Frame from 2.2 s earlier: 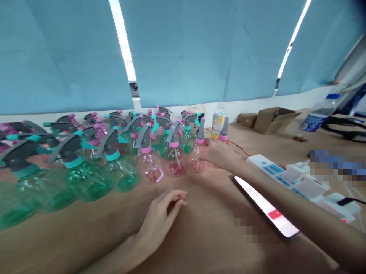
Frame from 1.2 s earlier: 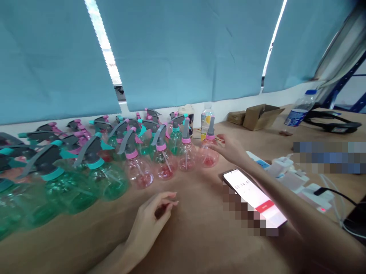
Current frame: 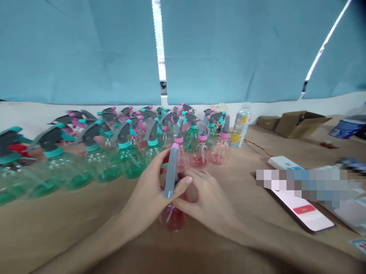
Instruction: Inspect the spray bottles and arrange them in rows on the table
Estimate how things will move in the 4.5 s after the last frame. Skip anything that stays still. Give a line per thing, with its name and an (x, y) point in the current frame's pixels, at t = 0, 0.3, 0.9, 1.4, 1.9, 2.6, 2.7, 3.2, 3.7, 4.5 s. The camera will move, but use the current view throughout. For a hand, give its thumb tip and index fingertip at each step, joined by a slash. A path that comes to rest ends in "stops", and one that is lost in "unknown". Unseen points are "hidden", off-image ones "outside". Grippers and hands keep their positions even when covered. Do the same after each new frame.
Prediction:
pink spray bottle with grey trigger head: (174, 198) (142, 208) (131, 211) (126, 208) (130, 206) (131, 205) (131, 205) (130, 205) (126, 205) (129, 205)
left hand: (188, 177)/(179, 151) (156, 182)/(154, 165) (143, 187)/(150, 170) (138, 190)/(143, 185) (144, 184)/(150, 169) (146, 185)/(151, 169) (145, 185)/(151, 170) (144, 185)/(150, 171) (140, 188)/(143, 184) (143, 187)/(153, 170)
right hand: (172, 196)/(173, 187) (138, 212)/(147, 197) (173, 232)/(168, 194) (179, 219)/(176, 191) (179, 212)/(176, 190) (178, 213)/(174, 191) unknown

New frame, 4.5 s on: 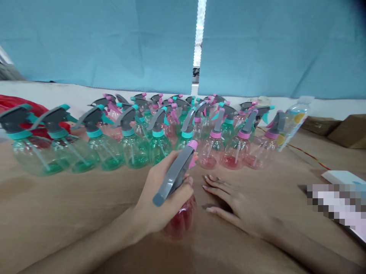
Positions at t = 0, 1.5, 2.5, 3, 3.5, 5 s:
left hand: (189, 181)/(199, 162) (189, 180)/(198, 164) (187, 179)/(193, 165) (189, 180)/(197, 162) (189, 179)/(197, 162) (184, 182)/(196, 173)

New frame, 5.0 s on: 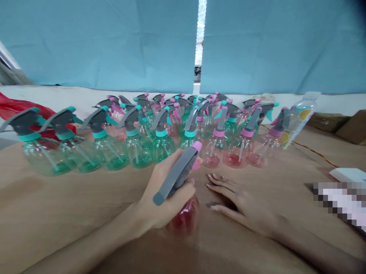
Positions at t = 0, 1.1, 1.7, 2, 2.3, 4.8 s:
pink spray bottle with grey trigger head: (181, 199) (183, 198) (183, 198) (182, 198) (182, 198) (316, 145)
left hand: (188, 180)/(200, 171) (192, 176)/(201, 158) (192, 175)/(199, 159) (191, 176)/(198, 162) (190, 177)/(194, 171) (262, 200)/(259, 177)

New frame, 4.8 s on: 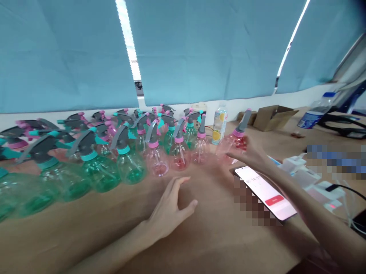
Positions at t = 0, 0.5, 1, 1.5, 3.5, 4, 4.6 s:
pink spray bottle with grey trigger head: (236, 142) (228, 144) (222, 146) stops
green spray bottle with grey trigger head: hidden hidden hidden hidden hidden outside (72, 269)
left hand: (192, 201)/(190, 182) (195, 199)/(194, 181) (190, 202)/(189, 183) (112, 228)/(120, 219) outside (79, 263)/(79, 226) (138, 212)/(136, 183)

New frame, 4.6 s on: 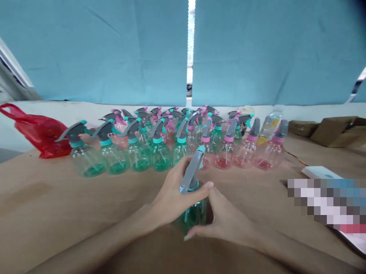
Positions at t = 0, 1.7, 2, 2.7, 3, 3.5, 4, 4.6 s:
green spray bottle with grey trigger head: (192, 198) (220, 198) (218, 196) (210, 184) stops
left hand: (209, 183)/(203, 161) (235, 250)/(213, 190) (216, 240)/(208, 190) (197, 219)/(194, 189) (196, 218)/(193, 188) (197, 212)/(194, 188) unknown
right hand: (186, 240)/(184, 186) (215, 184)/(207, 168) (214, 178)/(204, 166) (202, 161)/(202, 167) (200, 163)/(197, 162) (201, 166)/(197, 157) (200, 166)/(197, 156) (200, 167)/(197, 154)

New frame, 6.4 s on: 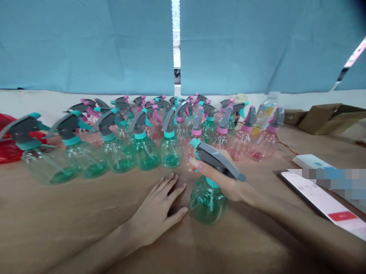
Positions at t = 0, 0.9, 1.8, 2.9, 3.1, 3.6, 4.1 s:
right hand: (194, 163)/(201, 173) (191, 168)/(188, 161) (191, 168)/(187, 161) (194, 166)/(193, 170) (194, 167)/(192, 170) (186, 170)/(183, 156) (189, 171)/(181, 155)

